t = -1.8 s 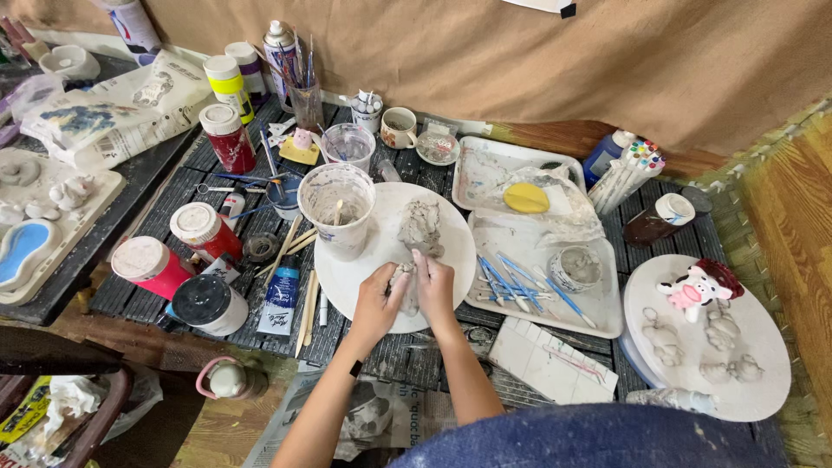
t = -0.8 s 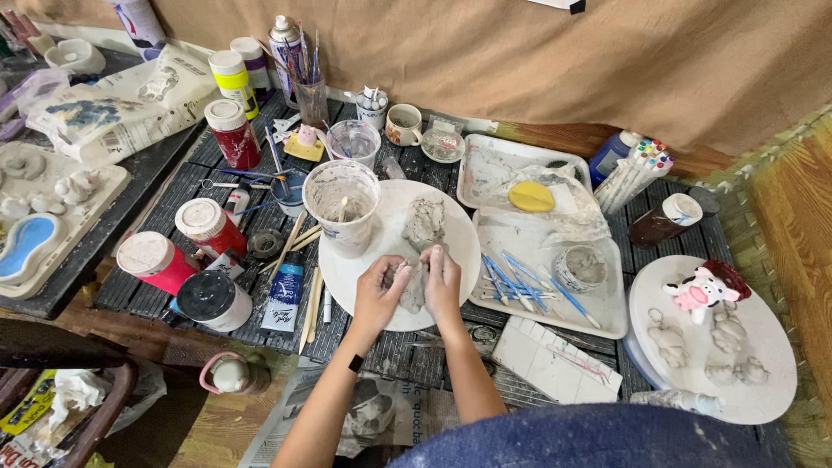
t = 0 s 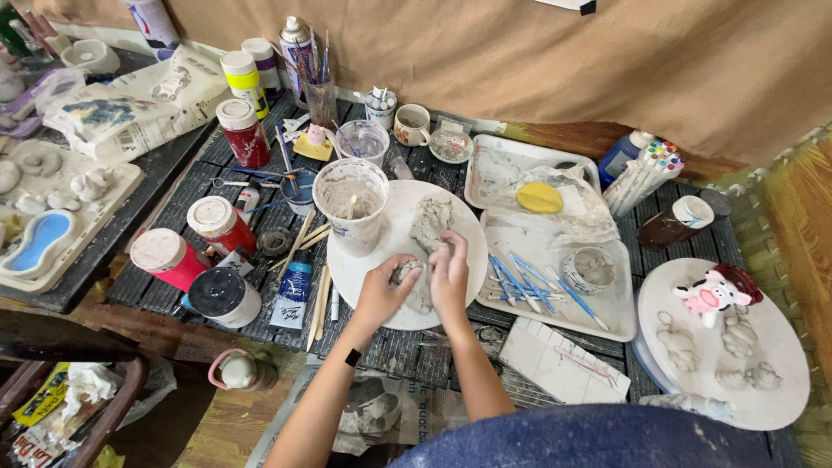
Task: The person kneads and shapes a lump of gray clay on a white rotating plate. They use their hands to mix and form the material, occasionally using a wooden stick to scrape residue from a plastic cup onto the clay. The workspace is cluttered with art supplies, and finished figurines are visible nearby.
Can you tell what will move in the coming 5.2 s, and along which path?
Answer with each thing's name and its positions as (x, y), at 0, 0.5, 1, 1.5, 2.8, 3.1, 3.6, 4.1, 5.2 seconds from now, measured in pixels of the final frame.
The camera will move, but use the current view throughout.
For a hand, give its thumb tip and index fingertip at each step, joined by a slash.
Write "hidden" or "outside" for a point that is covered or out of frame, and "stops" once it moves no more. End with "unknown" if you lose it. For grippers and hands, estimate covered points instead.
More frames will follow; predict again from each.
rounded lump of gray clay: (415, 285) (410, 277) (414, 282) (413, 281) (395, 269) (398, 272) (396, 273) (402, 274) (409, 277)
left hand: (419, 272)/(413, 259) (404, 272)/(403, 265) (405, 274)/(404, 273) (413, 277)/(416, 268) (400, 269)/(396, 253) (405, 272)/(404, 260) (400, 270)/(396, 253) (407, 263)/(401, 261) (401, 270)/(402, 260)
right hand: (441, 248)/(442, 235) (437, 246)/(430, 262) (446, 247)/(438, 266) (462, 248)/(437, 261) (409, 272)/(412, 248) (415, 265)/(414, 256) (412, 272)/(414, 245) (419, 267)/(436, 268) (417, 266)/(418, 255)

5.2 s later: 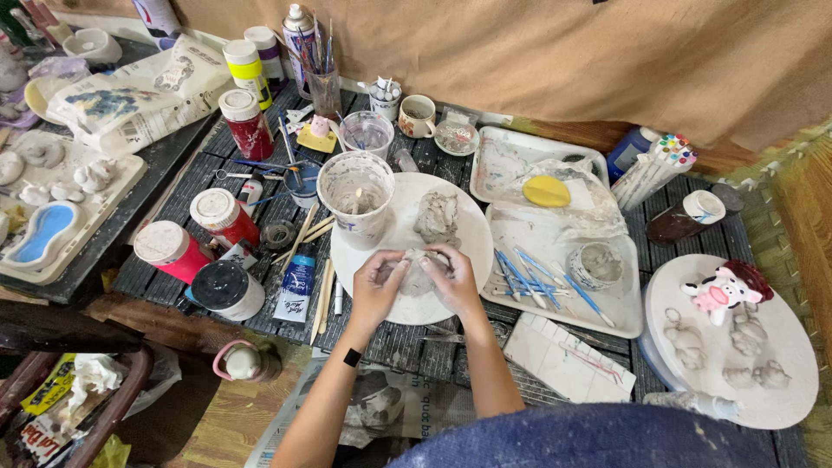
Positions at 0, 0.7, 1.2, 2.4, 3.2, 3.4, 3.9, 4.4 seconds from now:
rounded lump of gray clay: (413, 273) (413, 276) (421, 269) (419, 289) (408, 284) (414, 280) stops
left hand: (406, 266)/(406, 256) (408, 263)/(407, 261) (385, 255)/(392, 245) (386, 262)/(392, 255) (401, 294)/(376, 274) (402, 301)/(382, 272) (414, 309)/(412, 285) (417, 312)/(412, 289)
right hand: (422, 262)/(422, 251) (419, 257)/(415, 254) (440, 248)/(429, 244) (451, 237)/(442, 224) (428, 288)/(449, 260) (435, 278)/(438, 262) (446, 296)/(439, 274) (448, 295)/(438, 272)

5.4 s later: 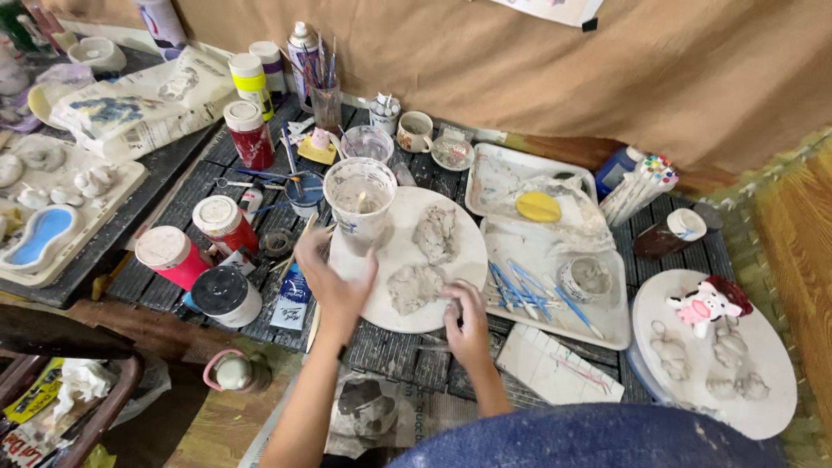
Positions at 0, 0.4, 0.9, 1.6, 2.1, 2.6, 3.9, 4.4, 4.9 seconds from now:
large clay-smeared plastic cup: (361, 203) (404, 264) (412, 280) (415, 279) (423, 279) (429, 283) (422, 247) (349, 231) (359, 230)
flat wooden stick: (361, 202) (393, 261) (422, 271) hidden hidden hidden (503, 270) (496, 293) (518, 295)
left hand: (366, 252)/(325, 236) (404, 273)/(377, 231) (409, 279)/(390, 245) (410, 279)/(393, 241) (411, 290)/(404, 244) (410, 289)/(407, 248) (409, 284)/(382, 233) (389, 258)/(345, 239) (392, 260)/(340, 236)
right hand: (451, 307)/(448, 292) (461, 297)/(462, 281) (436, 288)/(417, 268) (438, 284)/(422, 260) (449, 296)/(451, 290) (441, 301)/(438, 299) (525, 295)/(506, 282) (519, 312)/(506, 301) (532, 313)/(526, 299)

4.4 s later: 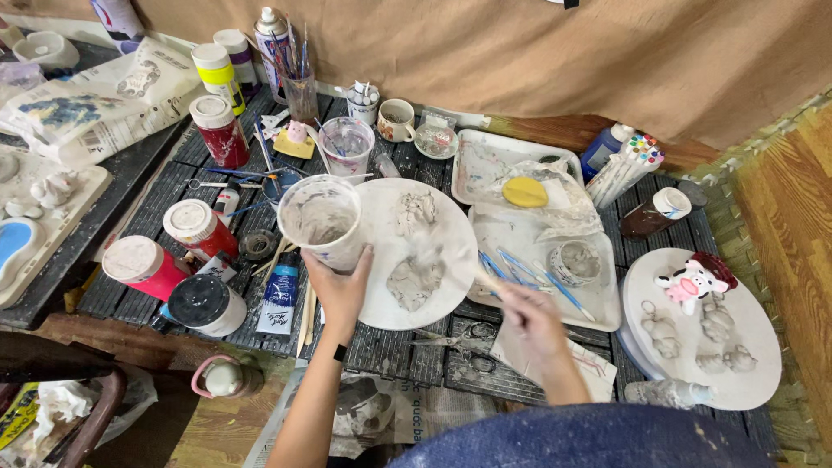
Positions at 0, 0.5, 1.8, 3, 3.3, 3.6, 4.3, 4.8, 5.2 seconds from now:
rounded lump of gray clay: (416, 279) (416, 279) (416, 279) (416, 279) (416, 279) (416, 279) (421, 282) (434, 268) (411, 271)
large clay-smeared plastic cup: (324, 225) (335, 223) (332, 223) (338, 222) (339, 222) (341, 221) (340, 223) (354, 230) (351, 240)
flat wooden stick: (484, 277) (507, 277) (440, 271) (456, 278) (487, 275) (449, 256) (468, 270) (464, 256) (446, 239)
right hand: (507, 292)/(493, 281) (521, 292)/(514, 278) (459, 290)/(446, 273) (478, 268)/(466, 271) (523, 261)/(504, 267) (469, 249)/(453, 252) (492, 261)/(479, 266) (490, 252)/(476, 256) (473, 255)/(464, 251)

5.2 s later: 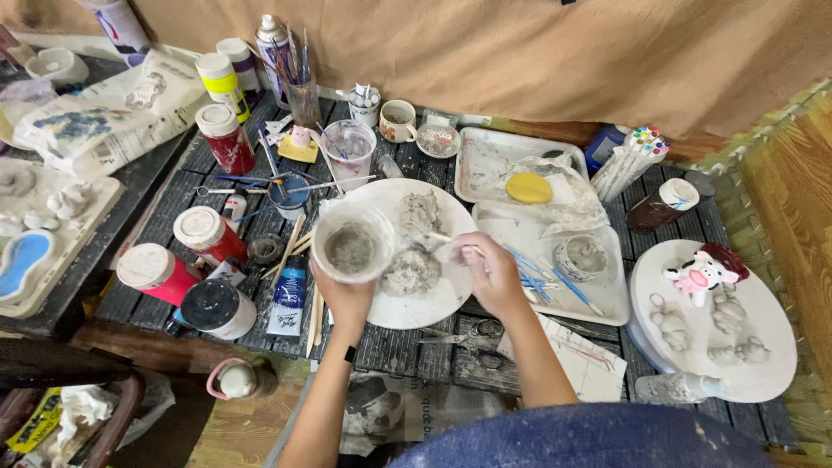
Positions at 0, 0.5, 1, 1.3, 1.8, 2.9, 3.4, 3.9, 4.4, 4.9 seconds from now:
large clay-smeared plastic cup: (351, 243) (387, 276) (396, 279) (399, 280) (416, 283) (432, 273) (415, 264) (392, 263) (321, 217) (343, 216)
flat wooden stick: (445, 239) (457, 291) (443, 290) hidden hidden hidden hidden hidden (459, 258) (442, 233)
left hand: (382, 261)/(328, 235) (375, 267)/(348, 236) (392, 275)/(357, 239) (395, 279)/(366, 244) (360, 267)/(373, 249) (384, 274)/(370, 233) (381, 232)/(372, 208) (331, 225)/(364, 207) (258, 240)/(288, 219) (289, 255)/(317, 231)
right hand: (472, 255)/(463, 251) (511, 296)/(494, 289) (449, 298)/(442, 290) (431, 292)/(426, 281) (433, 293)/(432, 269) (444, 280)/(426, 277) (429, 290)/(418, 275) (446, 293)/(435, 294) (477, 279)/(469, 269) (454, 246)/(458, 242)

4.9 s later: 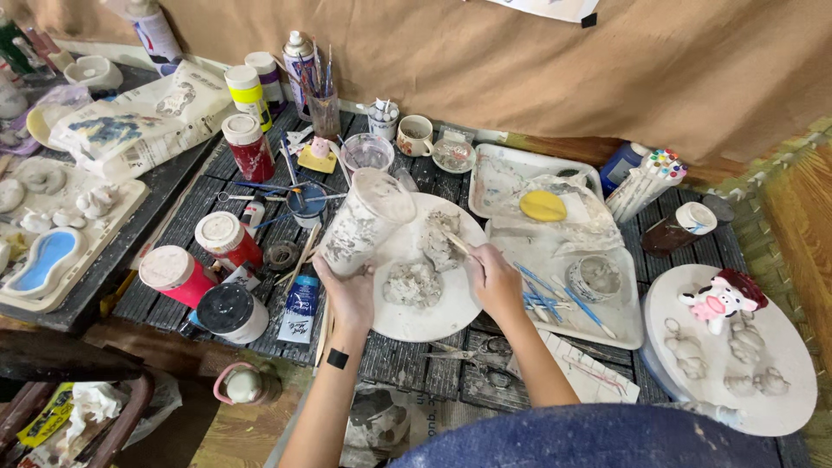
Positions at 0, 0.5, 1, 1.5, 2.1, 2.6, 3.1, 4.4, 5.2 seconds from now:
large clay-smeared plastic cup: (364, 222) (356, 218) (354, 220) (356, 221) (353, 215) (361, 279) (375, 277) (369, 286) (379, 278)
flat wooden stick: (460, 244) (462, 253) (474, 276) (453, 257) (472, 268) (513, 295) (428, 298) (406, 288) hidden
right hand: (471, 258)/(476, 254) (474, 276)/(479, 273) (494, 297)/(497, 291) (476, 266)/(477, 271) (490, 280)/(492, 289) (525, 309)/(518, 302) (452, 313)/(451, 300) (426, 294)/(423, 291) (417, 314)/(413, 307)

